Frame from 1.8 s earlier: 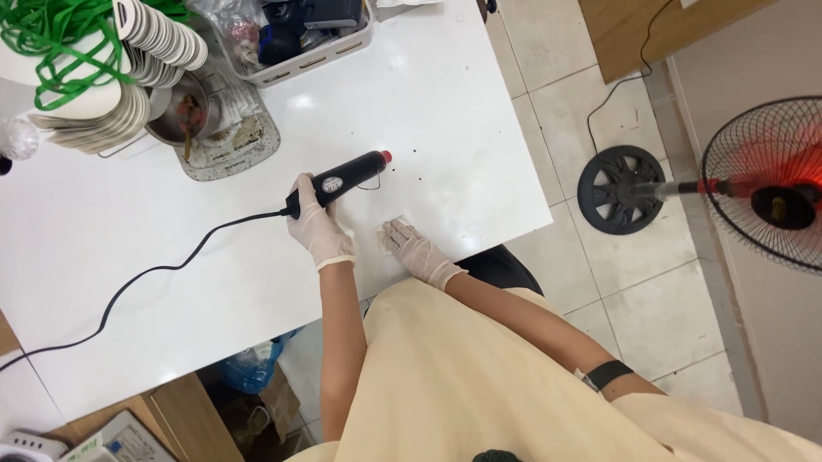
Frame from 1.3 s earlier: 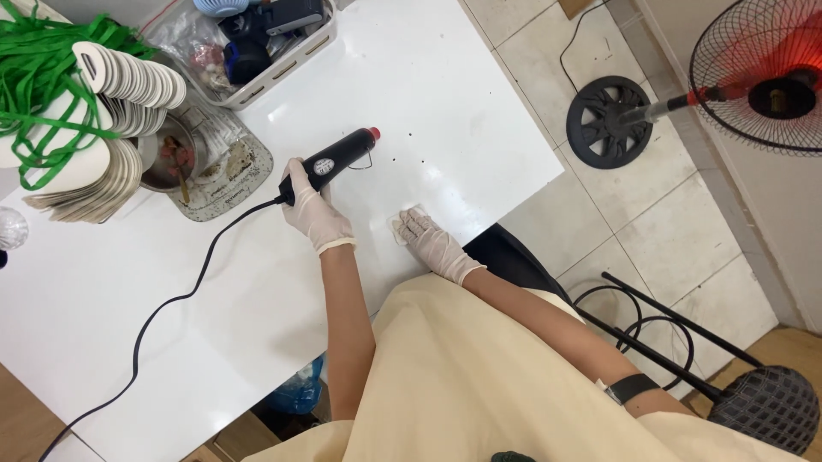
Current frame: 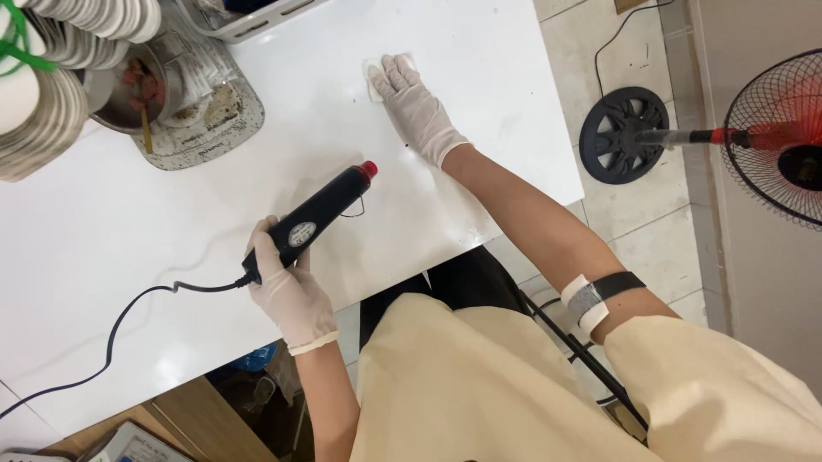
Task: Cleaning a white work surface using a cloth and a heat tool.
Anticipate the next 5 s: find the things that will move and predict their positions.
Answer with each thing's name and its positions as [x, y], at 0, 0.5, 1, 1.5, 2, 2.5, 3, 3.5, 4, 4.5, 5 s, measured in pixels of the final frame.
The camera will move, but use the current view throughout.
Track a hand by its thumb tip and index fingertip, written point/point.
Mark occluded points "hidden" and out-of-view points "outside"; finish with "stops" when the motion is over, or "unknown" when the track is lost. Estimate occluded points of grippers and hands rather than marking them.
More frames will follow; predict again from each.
black heat gun with red nozzle: [310, 221] [301, 213] [311, 212] [323, 226] [382, 232] [396, 229] [398, 235] stops
small folded white cloth: [389, 76] [420, 185] [454, 235] [381, 130] [410, 239] [410, 239] [414, 242] [413, 233] [409, 253] stops
left hand: [260, 235]/[267, 222] [253, 227]/[258, 216] [258, 225]/[263, 212] [268, 246]/[275, 231] [344, 236]/[348, 229] [354, 230]/[360, 224] [360, 233]/[363, 226] stops
right hand: [402, 99]/[375, 65] [430, 206]/[408, 180] [462, 249]/[438, 230] [391, 157]/[367, 120] [415, 255]/[395, 232] [412, 255]/[397, 235] [415, 258]/[400, 233] [404, 250]/[396, 229] [405, 260]/[395, 236] [410, 260]/[396, 234] [399, 263]/[393, 238]

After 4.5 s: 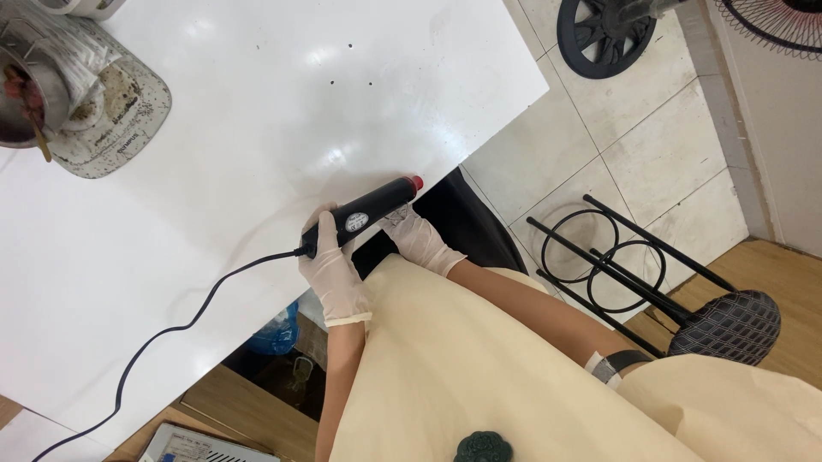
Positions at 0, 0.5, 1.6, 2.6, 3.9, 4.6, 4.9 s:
black heat gun with red nozzle: [362, 214] [368, 210] [344, 172] [318, 145] [322, 194] [297, 204] [288, 218]
small folded white cloth: [393, 217] [395, 216] [381, 204] [385, 203] [408, 132] [435, 107] [359, 116]
left hand: [326, 215]/[328, 208] [327, 213]/[333, 206] [295, 184]/[301, 174] [260, 165]/[272, 153] [265, 214]/[275, 200] [245, 235]/[255, 219] [236, 249]/[246, 231]
right hand: [397, 228]/[377, 204] [386, 233]/[375, 208] [393, 225]/[367, 200] [393, 225]/[370, 200] [403, 155]/[394, 127] [435, 137]/[413, 105] [384, 131]/[342, 120]

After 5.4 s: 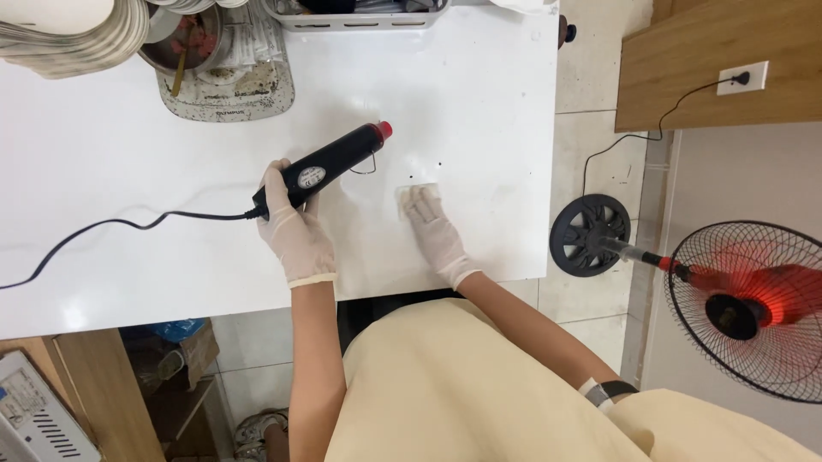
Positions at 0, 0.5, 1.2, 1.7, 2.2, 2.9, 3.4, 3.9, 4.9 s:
black heat gun with red nozzle: [322, 167] [300, 143] [327, 131] [342, 130] [343, 118] [340, 97] [347, 91] [350, 95] [297, 160]
small folded white cloth: [417, 200] [447, 118] [437, 188] [440, 185] [440, 189] [443, 192] [437, 194] [436, 191] [422, 199]
left hand: [272, 172]/[279, 164] [247, 140]/[255, 137] [286, 117]/[291, 117] [307, 114]/[305, 113] [307, 99]/[306, 99] [301, 79]/[294, 87] [304, 74]/[300, 81] [308, 76]/[308, 79] [246, 165]/[253, 153]
right hand: [428, 219]/[412, 191] [444, 140]/[438, 104] [440, 211]/[426, 182] [441, 210]/[431, 177] [442, 212]/[433, 177] [442, 215]/[435, 182] [437, 216]/[430, 183] [433, 212]/[429, 179] [432, 200]/[408, 175]

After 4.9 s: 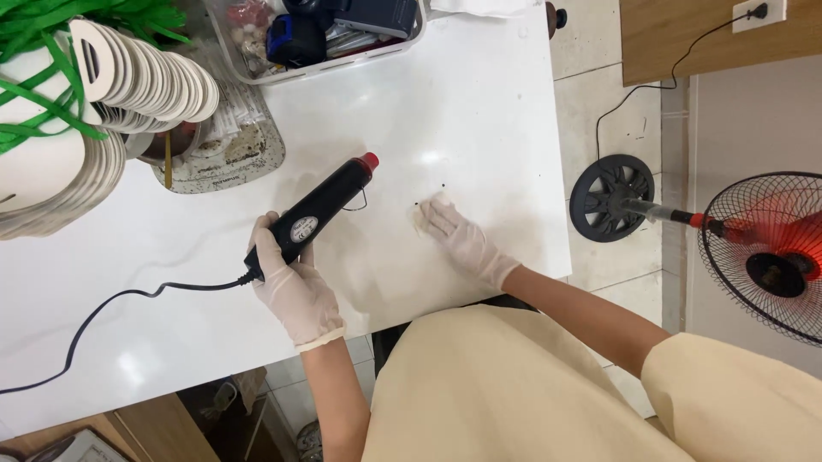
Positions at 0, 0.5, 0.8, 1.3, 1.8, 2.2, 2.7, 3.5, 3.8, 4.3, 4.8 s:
black heat gun with red nozzle: [311, 214] [315, 214] [315, 219] [312, 227] [295, 268] [303, 275] [305, 278] [340, 268] [359, 279] [359, 308] [361, 328]
small folded white cloth: [434, 213] [397, 107] [450, 253] [415, 171] [357, 74] [438, 279] [397, 92] [448, 200] [470, 282] [462, 274] [429, 263]
left hand: [262, 232]/[266, 216] [262, 231]/[267, 217] [264, 236]/[268, 221] [256, 249]/[261, 233] [243, 299]/[247, 279] [252, 304]/[256, 286] [252, 307]/[256, 289] [284, 278]/[293, 264] [313, 280]/[320, 269] [312, 308]/[320, 297] [312, 333]/[319, 318]
right hand: [444, 212]/[416, 192] [417, 136]/[385, 106] [459, 255]/[431, 251] [432, 193]/[399, 173] [373, 85]/[346, 64] [453, 289]/[424, 287] [421, 114]/[383, 84] [456, 219]/[437, 192] [485, 307]/[461, 272] [476, 286]/[465, 264] [439, 274]/[426, 254]

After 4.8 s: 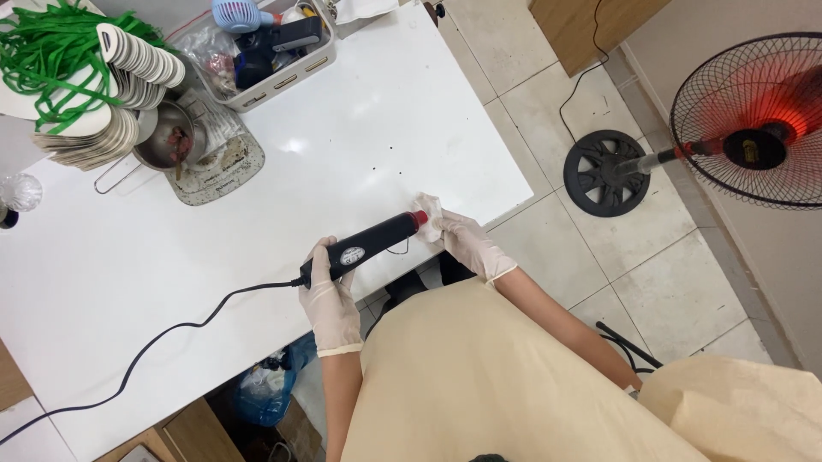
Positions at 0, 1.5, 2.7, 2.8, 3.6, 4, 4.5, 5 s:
black heat gun with red nozzle: [362, 246] [359, 214] [357, 187] stops
small folded white cloth: [429, 216] [463, 211] [418, 216] [420, 218] [420, 216] [420, 215] [446, 140] [436, 179]
left hand: [320, 249]/[327, 241] [314, 208]/[322, 206] [319, 184]/[324, 184] [320, 183]/[326, 182] [324, 181]/[330, 180] [321, 181]/[329, 180] [318, 183]/[326, 182] [315, 184]/[323, 183]
right hand: [439, 220]/[427, 211] [471, 222]/[460, 203] [426, 231]/[409, 216] [420, 234]/[409, 216] [431, 232]/[409, 215] [431, 232]/[409, 217] [439, 145]/[446, 128] [439, 193]/[425, 177]

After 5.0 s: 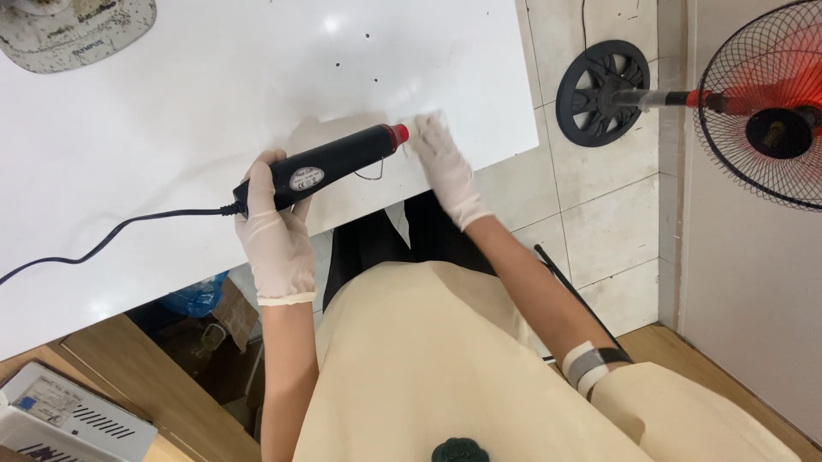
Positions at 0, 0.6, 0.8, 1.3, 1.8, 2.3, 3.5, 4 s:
black heat gun with red nozzle: [319, 167] [309, 181] [300, 183] [293, 184] [286, 186] [284, 175] [285, 187] [282, 182]
small folded white cloth: [425, 132] [464, 94] [480, 61] [485, 70] [470, 87] [447, 94] [464, 115] [481, 84]
left hand: [260, 167]/[272, 159] [249, 184]/[258, 175] [238, 188]/[246, 177] [228, 197]/[238, 184] [217, 196]/[230, 183] [216, 193]/[232, 181] [213, 195]/[232, 181] [209, 195]/[228, 181]
right hand: [427, 150]/[412, 128] [468, 117]/[453, 82] [496, 91]/[466, 57] [489, 90]/[471, 69] [470, 119]/[455, 93] [452, 137]/[435, 107] [437, 143]/[457, 103] [448, 115]/[473, 73]

